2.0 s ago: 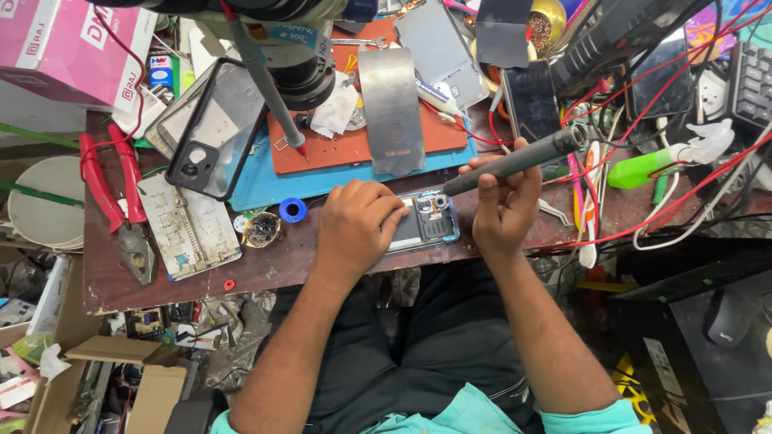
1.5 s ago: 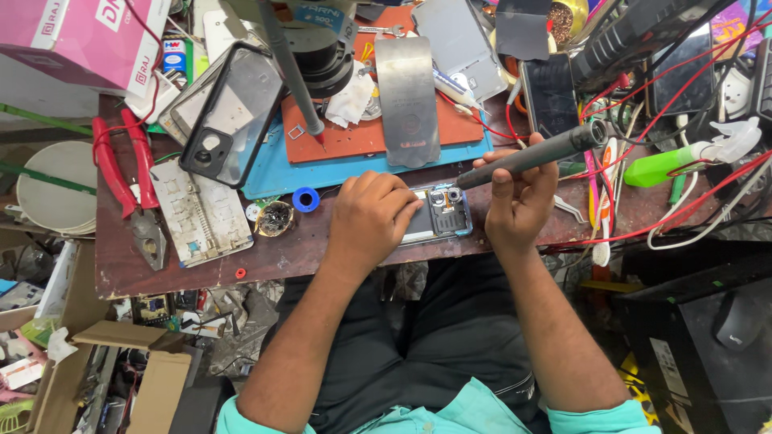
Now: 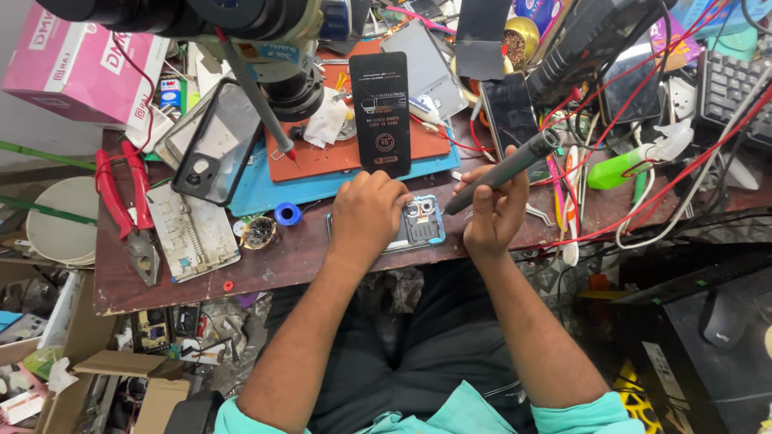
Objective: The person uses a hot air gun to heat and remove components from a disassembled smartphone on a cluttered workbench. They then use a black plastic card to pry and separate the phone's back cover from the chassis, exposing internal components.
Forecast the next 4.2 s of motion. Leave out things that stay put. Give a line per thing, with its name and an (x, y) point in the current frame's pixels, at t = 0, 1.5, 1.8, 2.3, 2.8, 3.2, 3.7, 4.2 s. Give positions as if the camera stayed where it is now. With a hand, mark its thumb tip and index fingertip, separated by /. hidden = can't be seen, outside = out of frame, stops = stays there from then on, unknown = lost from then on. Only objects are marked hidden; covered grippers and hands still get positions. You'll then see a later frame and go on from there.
gray pen-shaped electric screwdriver: (501, 172) (484, 163) (480, 161) (485, 164) (493, 164) (509, 160) (508, 162) (522, 154)
opened blue smartphone: (398, 225) (393, 250) (395, 251) (395, 251) (397, 250) (390, 251) (390, 251) (394, 222)
left hand: (412, 199)/(403, 199) (408, 235)/(406, 226) (405, 225)/(402, 225) (391, 218)/(393, 215) (409, 226)/(402, 216) (369, 174)/(366, 185) (376, 184)/(362, 188) (422, 236)/(405, 203)
right hand: (482, 184)/(514, 143) (469, 171)/(494, 143) (467, 169)/(489, 143) (473, 170)/(496, 140) (482, 169)/(504, 139) (503, 158)/(529, 135) (500, 160)/(530, 134) (503, 164)/(539, 126)

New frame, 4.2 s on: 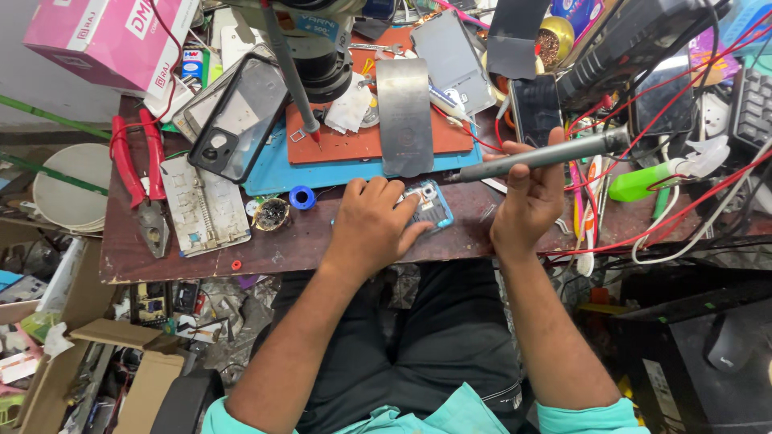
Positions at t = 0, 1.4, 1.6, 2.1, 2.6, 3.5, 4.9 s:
gray pen-shaped electric screwdriver: (540, 157) (514, 192) (495, 198) (484, 198) (496, 186) (514, 171) (527, 173)
left hand: (431, 231)/(416, 196) (432, 239)/(433, 191) (431, 239)/(432, 191) (430, 235)/(430, 188) (430, 234)/(428, 189) (429, 236)/(425, 192) (432, 240)/(422, 195)
right hand: (521, 165)/(560, 130) (491, 210)/(509, 169) (469, 211)/(488, 177) (456, 212)/(473, 177) (466, 201)/(484, 166) (487, 186)/(517, 145) (499, 175)/(533, 140)

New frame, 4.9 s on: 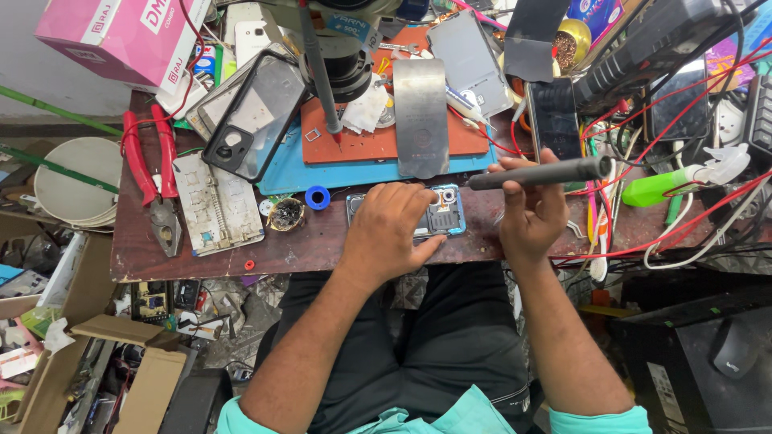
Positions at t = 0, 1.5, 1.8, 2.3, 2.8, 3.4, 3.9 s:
gray pen-shaped electric screwdriver: (538, 175) (513, 182) (493, 166) (487, 170) (463, 155) (470, 161) (497, 170)
opened blue smartphone: (407, 213) (466, 225) (462, 224) stops
left hand: (440, 241)/(432, 195) (438, 258)/(427, 196) (431, 252)/(424, 192) (433, 252)/(427, 192) (420, 211)/(420, 183) (422, 212)/(419, 196) (421, 207)/(422, 190)
right hand: (510, 177)/(545, 142) (491, 191)/(521, 153) (470, 173)/(496, 137) (462, 175)/(487, 138) (437, 158)/(462, 118) (443, 168)/(466, 128) (469, 171)/(511, 130)

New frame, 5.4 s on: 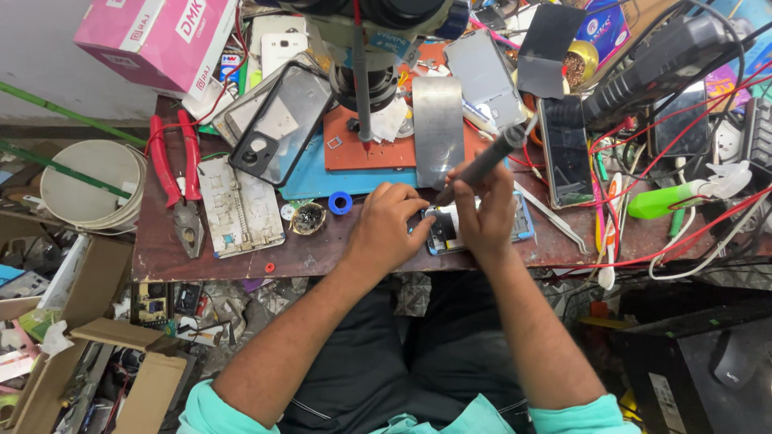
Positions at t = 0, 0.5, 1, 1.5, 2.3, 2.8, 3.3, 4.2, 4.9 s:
gray pen-shaped electric screwdriver: (481, 166) (478, 167) (510, 165) (479, 166) (472, 179) (473, 178) (478, 176) (490, 174) (487, 181)
right hand: (449, 163)/(476, 131) (452, 167)/(475, 126) (487, 161)/(523, 113) (453, 164)/(475, 122) (443, 182)/(452, 137) (448, 182)/(455, 137) (452, 174)/(467, 126) (476, 173)/(483, 127) (468, 186)/(476, 139)

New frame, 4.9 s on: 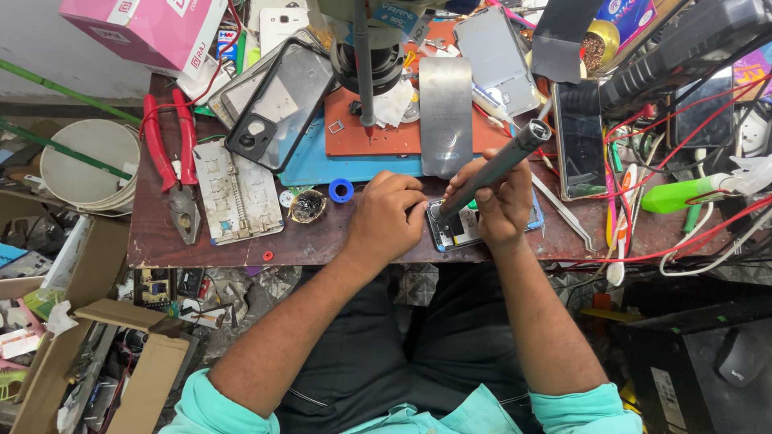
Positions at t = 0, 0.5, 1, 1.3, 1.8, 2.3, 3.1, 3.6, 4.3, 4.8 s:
gray pen-shaped electric screwdriver: (493, 170) (472, 192) (482, 179) (484, 176) (481, 179) (504, 184) (520, 179) (491, 178) stops
opened blue smartphone: (476, 221) (484, 215) (483, 214) (481, 214) (482, 214) (480, 215) (481, 215) (482, 212) (484, 207) (484, 206)
left hand: (429, 199)/(428, 196) (429, 198)/(428, 196) (437, 191)/(426, 194) (437, 209)/(436, 203) (438, 217)/(439, 211) (438, 217)/(437, 209) (435, 214)/(431, 212) (437, 213)/(431, 211) stops
right hand: (474, 174)/(484, 125) (450, 196)/(453, 158) (458, 188)/(465, 143) (460, 186)/(464, 146) (458, 187)/(467, 151) (477, 189)/(504, 146) (501, 181)/(520, 144) (466, 185)/(481, 154) (476, 186)/(480, 154) (463, 181)/(496, 165)

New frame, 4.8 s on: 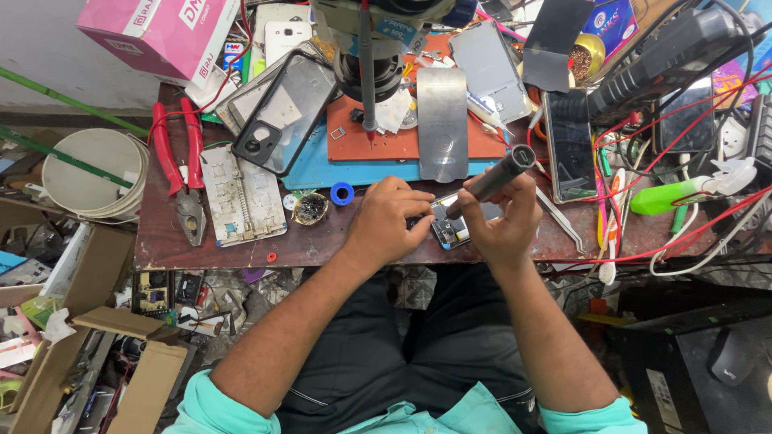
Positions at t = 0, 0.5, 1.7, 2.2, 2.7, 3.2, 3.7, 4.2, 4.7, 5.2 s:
gray pen-shaped electric screwdriver: (490, 182) (491, 179) (497, 197) (489, 198) (491, 183) (491, 181) (490, 190) (493, 181) (490, 179) (485, 181)
right hand: (461, 186)/(492, 170) (470, 190)/(479, 171) (466, 197)/(545, 158) (487, 184)/(516, 160) (508, 183)/(528, 148) (518, 151)/(519, 125) (498, 162)/(520, 130) (519, 166)/(525, 136) (496, 167)/(510, 126) (481, 174)/(499, 131)

